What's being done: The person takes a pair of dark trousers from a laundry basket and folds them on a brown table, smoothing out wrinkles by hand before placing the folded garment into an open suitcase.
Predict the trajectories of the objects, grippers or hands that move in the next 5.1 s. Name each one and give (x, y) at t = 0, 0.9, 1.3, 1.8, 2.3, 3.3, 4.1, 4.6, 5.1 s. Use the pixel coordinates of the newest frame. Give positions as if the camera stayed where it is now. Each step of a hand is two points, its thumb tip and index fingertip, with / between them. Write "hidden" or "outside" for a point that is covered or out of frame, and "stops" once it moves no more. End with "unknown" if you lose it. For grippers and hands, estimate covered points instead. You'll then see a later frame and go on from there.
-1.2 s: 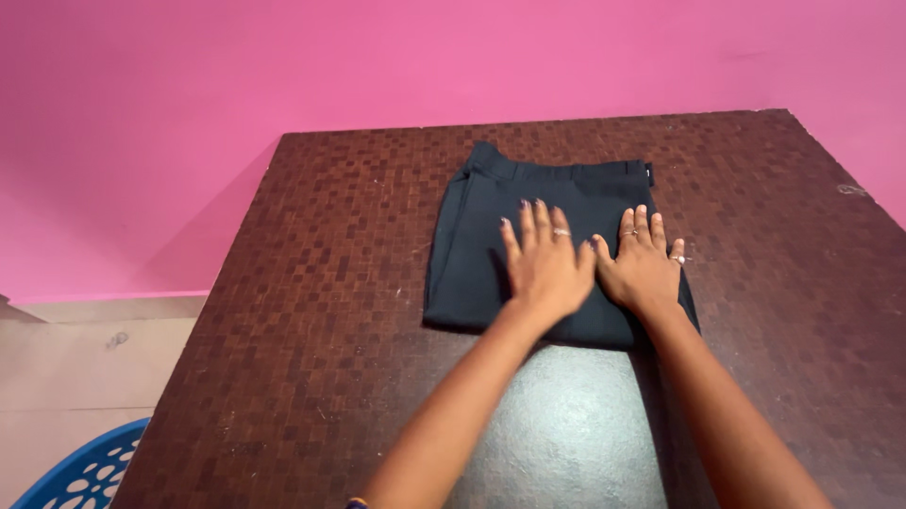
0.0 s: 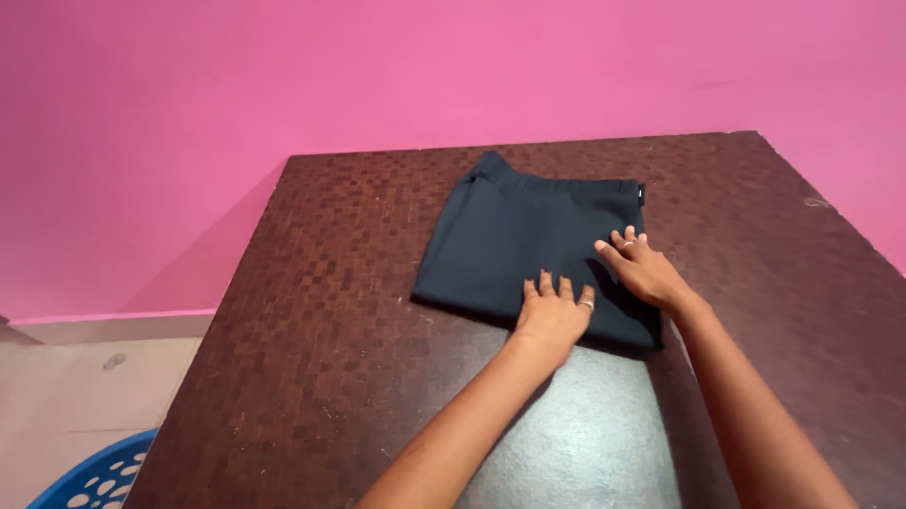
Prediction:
dark folded trousers: (541, 252) (633, 215) (648, 224) (520, 322) (506, 316) (501, 313) (563, 305) (497, 238) (646, 284)
left hand: (559, 332)/(584, 286) (650, 186)/(647, 170) (581, 122)/(604, 140) (415, 262)/(402, 251) (501, 265)/(480, 236) (410, 258)/(375, 245) (482, 176)/(497, 222) (474, 139)/(470, 137) (579, 273)/(560, 239)
right hand: (601, 247)/(619, 233) (745, 236)/(713, 240) (766, 233)/(702, 235) (592, 283)/(598, 255) (508, 267)/(517, 233) (529, 259)/(550, 231) (498, 228)/(503, 228) (516, 156)/(508, 156) (710, 217)/(700, 213)

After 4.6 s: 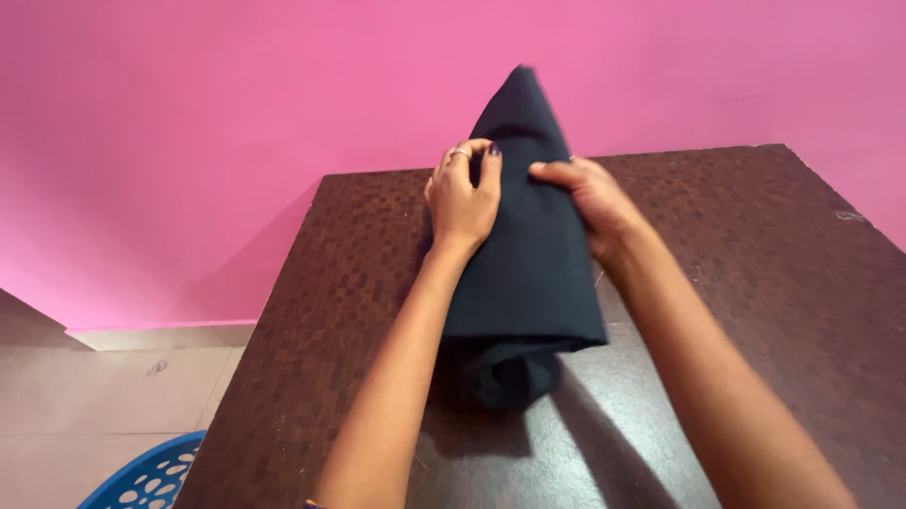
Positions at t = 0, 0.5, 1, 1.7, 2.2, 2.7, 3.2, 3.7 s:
dark folded trousers: (517, 247) (661, 294) (684, 312) (722, 322) (900, 359) outside outside outside
left hand: (496, 154)/(492, 153) (595, 282)/(577, 250) (610, 273)/(566, 253) (635, 276)/(619, 256) (790, 285)/(781, 260) outside outside outside
right hand: (536, 171)/(528, 171) (724, 231)/(714, 226) (764, 272)/(784, 240) (798, 286)/(848, 280) outside outside outside outside

